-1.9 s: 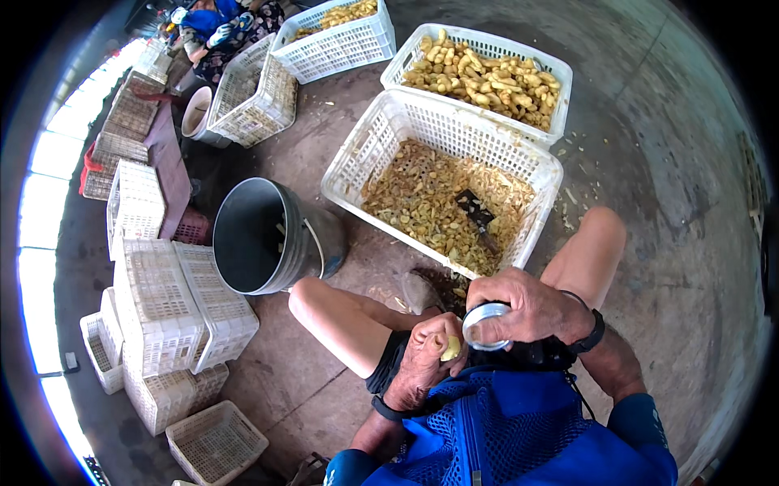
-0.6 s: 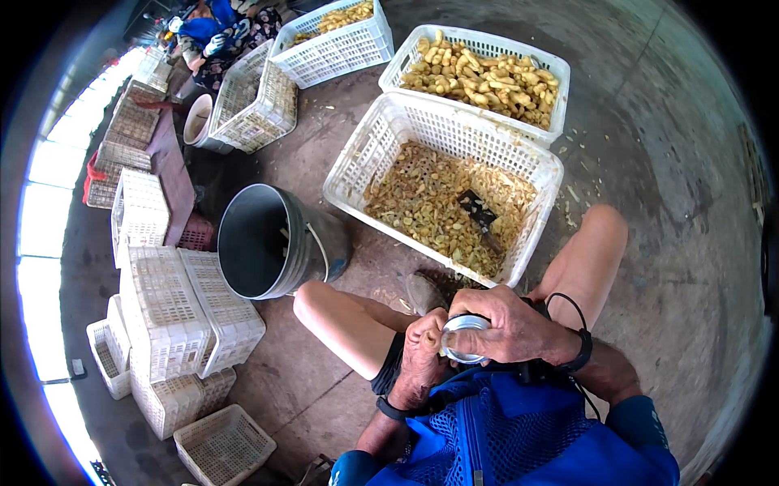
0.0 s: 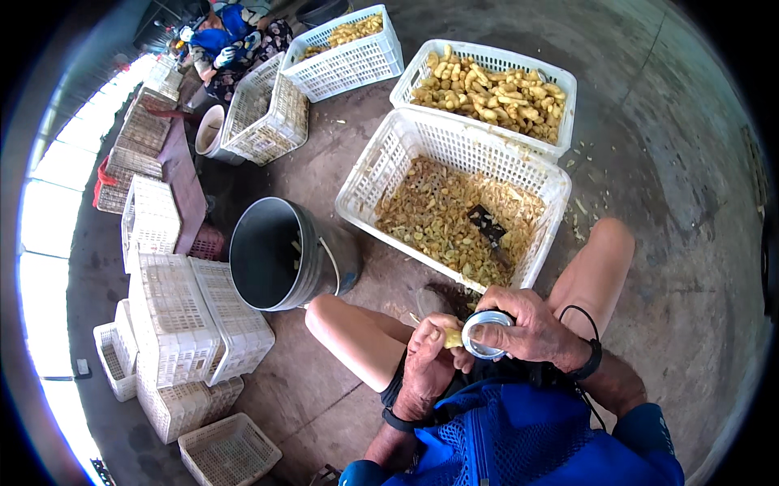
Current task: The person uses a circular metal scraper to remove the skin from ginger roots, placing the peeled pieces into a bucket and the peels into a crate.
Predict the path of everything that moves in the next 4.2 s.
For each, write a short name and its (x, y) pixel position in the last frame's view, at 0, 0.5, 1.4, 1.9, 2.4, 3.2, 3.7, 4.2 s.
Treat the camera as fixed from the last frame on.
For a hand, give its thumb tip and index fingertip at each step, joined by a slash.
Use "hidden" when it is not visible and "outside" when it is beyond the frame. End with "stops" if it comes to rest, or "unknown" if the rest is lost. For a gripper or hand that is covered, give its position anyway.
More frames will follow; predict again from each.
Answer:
circular metal scraper: (488, 334) (493, 330) (499, 319) (492, 327) (489, 324) (486, 322) (501, 307) (502, 301)
small ginger piece: (452, 339) (462, 336) (461, 326) (462, 329) (460, 331) (462, 336) (442, 332) (449, 346)
left hand: (432, 332)/(455, 326) (448, 338)/(462, 327) (443, 320)/(461, 309) (445, 324)/(460, 315) (443, 324)/(458, 317) (450, 326)/(456, 319) (430, 339)/(436, 318) (456, 365)/(440, 334)
right hand: (474, 332)/(481, 325) (477, 336)/(486, 318) (486, 331)/(490, 311) (477, 338)/(484, 319) (473, 333)/(481, 317) (472, 326)/(480, 310) (488, 307)/(495, 294) (492, 299)/(491, 295)

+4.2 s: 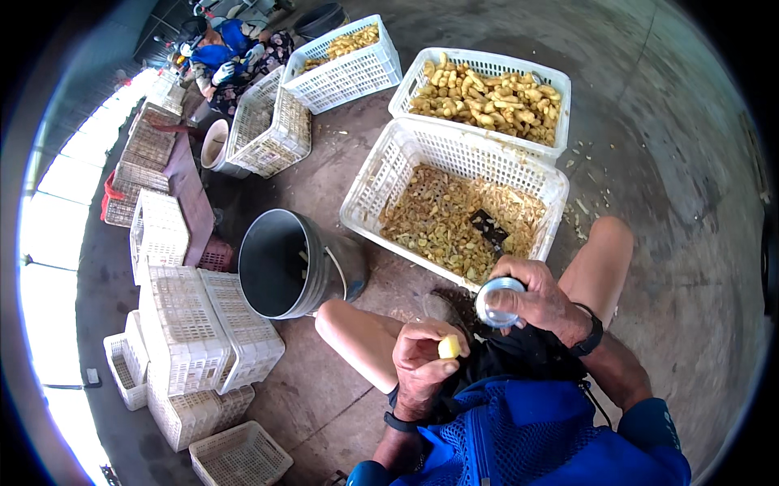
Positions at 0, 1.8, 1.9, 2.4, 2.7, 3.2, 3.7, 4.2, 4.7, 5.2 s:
circular metal scraper: (499, 303) (484, 318) (478, 314) (501, 286) (560, 244) (603, 75) (529, 122) (471, 168) (497, 222) (501, 208)
left hand: (456, 366)/(440, 336) (471, 300)/(476, 289) (467, 295)/(475, 303) (477, 294)/(479, 292) (475, 275)/(473, 257) (451, 151)/(450, 135) (409, 135)/(404, 131) (392, 123)/(386, 122) (381, 122)/(375, 122) (394, 122)/(387, 120)
right hand: (488, 300)/(489, 297) (477, 309)/(465, 296) (466, 302)/(457, 288) (513, 271)/(501, 259) (562, 241)/(542, 218) (597, 64)/(592, 64) (523, 119)/(526, 118) (469, 172)/(470, 168) (492, 219)/(498, 220) (497, 203)/(504, 207)

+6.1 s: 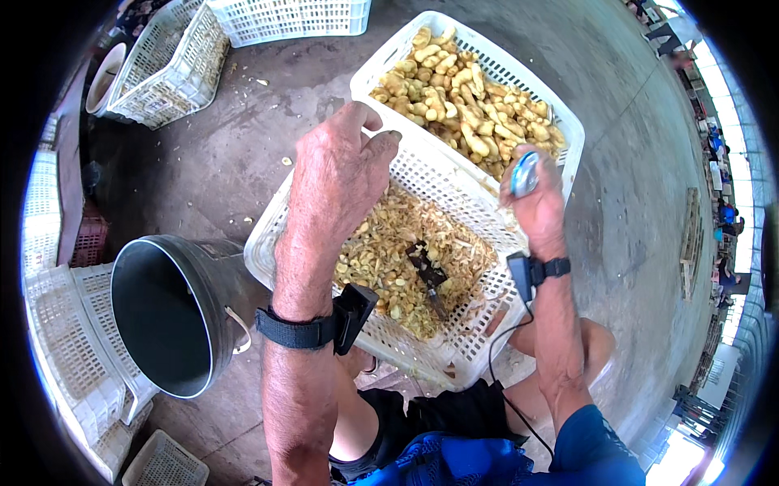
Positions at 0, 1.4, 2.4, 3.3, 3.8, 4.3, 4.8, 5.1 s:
circular metal scraper: (525, 174) (507, 169) (582, 302) (525, 318) (527, 332) (528, 394) (543, 402) (504, 459)
long knobby ginger root: (475, 141) (490, 122) (516, 280) (469, 310) (434, 388) (439, 456) (452, 446) (443, 453)
left hand: (389, 141)/(372, 130) (423, 146)/(408, 137) (522, 310)/(525, 251) (483, 336)/(487, 285) (431, 423)/(434, 364) (437, 485)/(433, 441) (463, 468)/(446, 431) (441, 461)/(447, 437)
right hand: (538, 162)/(518, 153) (492, 145)/(500, 139) (600, 265)/(604, 235) (528, 280)/(537, 273) (533, 296)/(533, 290) (523, 387)/(518, 382) (537, 404)/(539, 388) (502, 458)/(509, 436)

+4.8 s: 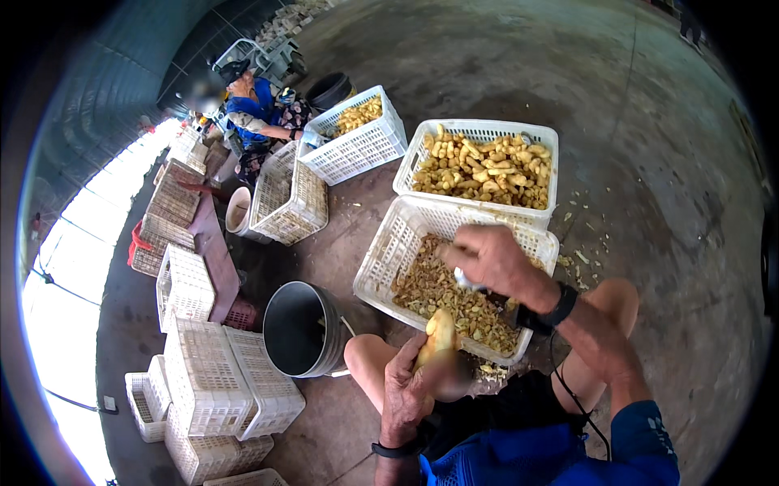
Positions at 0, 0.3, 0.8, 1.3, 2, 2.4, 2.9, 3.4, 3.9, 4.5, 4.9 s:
circular metal scraper: (469, 277) (465, 338) (472, 330) (480, 321) (473, 336) (481, 326) (489, 315) (490, 336) (464, 354) (475, 368) (447, 368)
long knobby ginger root: (437, 341) (440, 359) (446, 381) (441, 381) (453, 358) (458, 357) (444, 365) (441, 365) (435, 364) (435, 375) (418, 371)
left hand: (443, 357)/(435, 332) (427, 350)/(443, 345) (433, 364)/(451, 360) (421, 380)/(442, 381) (444, 358)/(453, 349) (450, 355)/(461, 350) (431, 366)/(442, 354) (435, 373)/(431, 359) (426, 378)/(426, 364) (422, 391)/(418, 371) (417, 391)/(410, 368)
right hand: (441, 264)/(461, 268) (443, 317)/(460, 313) (442, 348)/(463, 336) (452, 305)/(477, 298) (455, 312)/(468, 318) (462, 310)/(481, 314) (480, 283)/(490, 294) (479, 305)/(488, 315) (443, 324)/(457, 328) (451, 338)/(466, 347) (431, 332)/(442, 345)

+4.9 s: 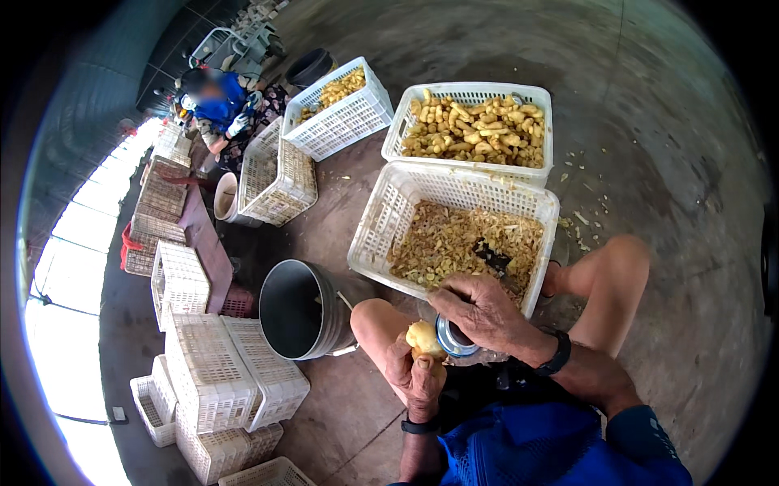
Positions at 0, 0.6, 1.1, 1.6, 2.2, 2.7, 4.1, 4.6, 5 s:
circular metal scraper: (456, 335) (489, 306) (474, 323) (500, 301) (499, 318) (501, 305) (486, 353) (487, 338) (479, 338)
long knobby ginger root: (425, 340) (424, 331) (459, 345) (456, 347) (465, 354) (462, 364) (467, 381) (461, 372) (455, 364)
left hand: (425, 362)/(415, 337) (404, 329)/(425, 317) (441, 324)/(466, 327) (439, 335)/(469, 335) (451, 344)/(484, 352) (447, 350)/(480, 360) (455, 363)/(474, 359) (444, 358)/(471, 359) (432, 346)/(477, 357)
right hand: (437, 296)/(449, 310) (466, 273)/(481, 289) (456, 299)/(469, 296) (486, 272)/(505, 279) (474, 290)/(496, 290) (475, 280)/(501, 283) (454, 332)/(466, 327) (457, 305)/(479, 302) (452, 318)/(471, 313)

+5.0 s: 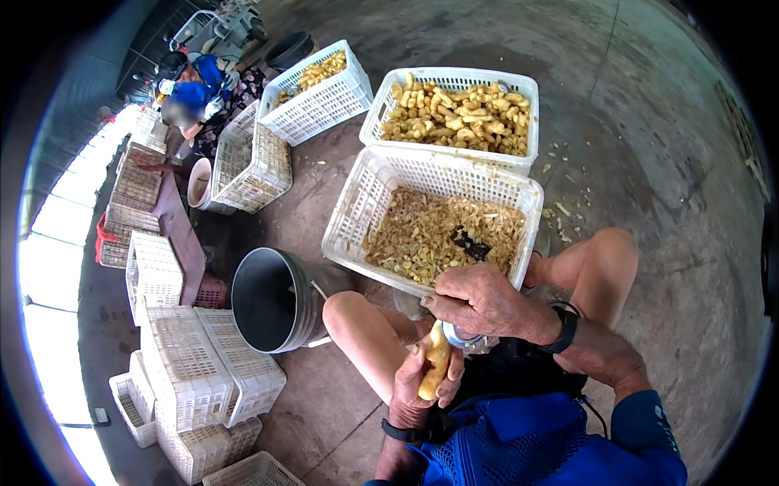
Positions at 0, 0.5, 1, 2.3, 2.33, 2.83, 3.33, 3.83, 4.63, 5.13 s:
circular metal scraper: (461, 333) (464, 337) (470, 326) (473, 303) (470, 316) (473, 307) (457, 323) (460, 304) (468, 324) (492, 269)
long knobby ginger root: (436, 360) (443, 367) (439, 356) (451, 352) (452, 354) (441, 342) (445, 351) (446, 337) (455, 353) (447, 364)
left hand: (411, 341)/(458, 351) (420, 340)/(470, 356) (416, 345)/(469, 354) (468, 369)/(468, 357) (470, 369)/(468, 357) (454, 348)/(460, 343) (442, 343)/(465, 355) (433, 333)/(463, 344) (453, 348)/(482, 354) (463, 375)/(475, 359)
right hand: (432, 311)/(452, 306) (437, 305)/(461, 304) (438, 299)/(461, 297) (442, 279)/(456, 277) (442, 286)/(456, 284) (442, 283)/(465, 278) (437, 305)/(450, 301) (455, 269)/(475, 281) (442, 292)/(467, 295) (490, 236)/(501, 251)

